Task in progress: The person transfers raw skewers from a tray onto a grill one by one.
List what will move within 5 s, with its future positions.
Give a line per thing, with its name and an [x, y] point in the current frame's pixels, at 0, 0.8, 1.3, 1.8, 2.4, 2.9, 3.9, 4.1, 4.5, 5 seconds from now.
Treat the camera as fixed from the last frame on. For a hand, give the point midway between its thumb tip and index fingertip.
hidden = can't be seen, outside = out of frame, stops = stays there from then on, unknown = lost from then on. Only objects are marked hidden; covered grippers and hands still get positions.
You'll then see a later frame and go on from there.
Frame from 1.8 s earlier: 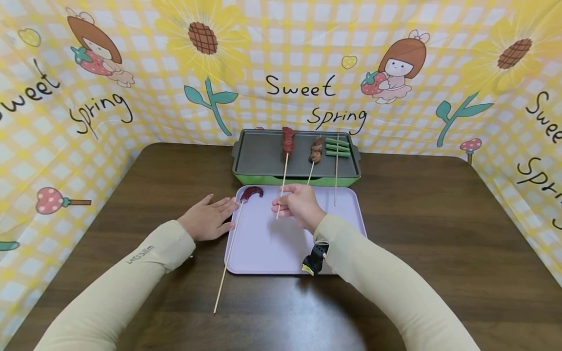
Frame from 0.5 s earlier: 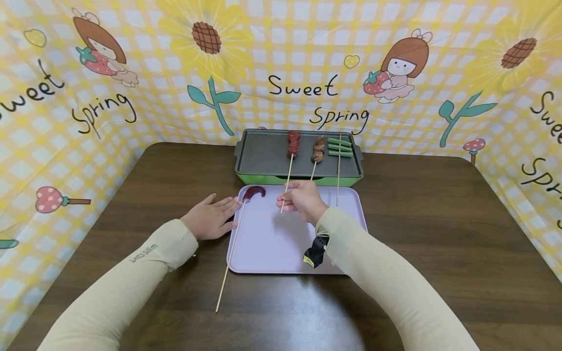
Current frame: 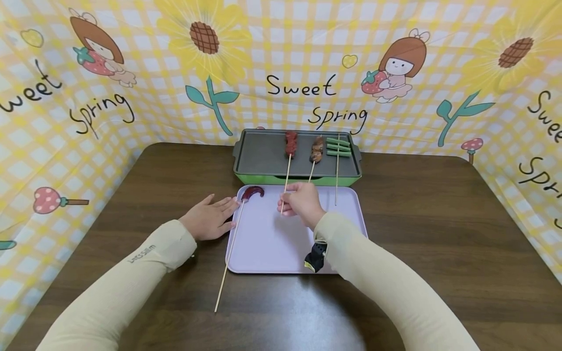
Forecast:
curved dark red sausage skewer: [236, 229] [236, 229] [236, 229] [236, 229] [236, 229] [236, 229] [241, 229] [243, 230] [249, 231] [247, 224]
right hand: [273, 192] [273, 199] [267, 223] [260, 254] [230, 286] [214, 290] [218, 284] [226, 278] [237, 282] [241, 281]

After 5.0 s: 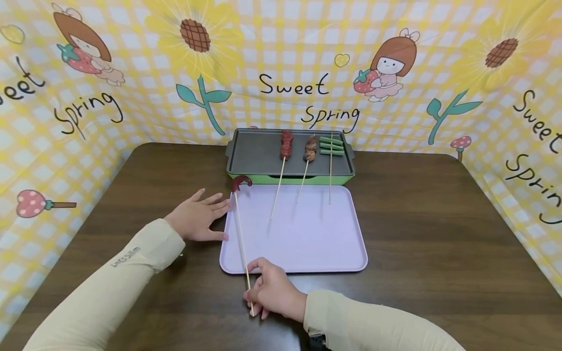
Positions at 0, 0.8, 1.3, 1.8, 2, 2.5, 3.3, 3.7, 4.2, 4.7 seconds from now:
curved dark red sausage skewer: [241, 224] [254, 226] [251, 218] [255, 205] [251, 200] [252, 190] [248, 178] [251, 167] [258, 164] [257, 164]
right hand: [235, 282] [257, 282] [260, 278] [258, 259] [253, 253] [248, 240] [241, 223] [242, 210] [247, 203] [246, 201]

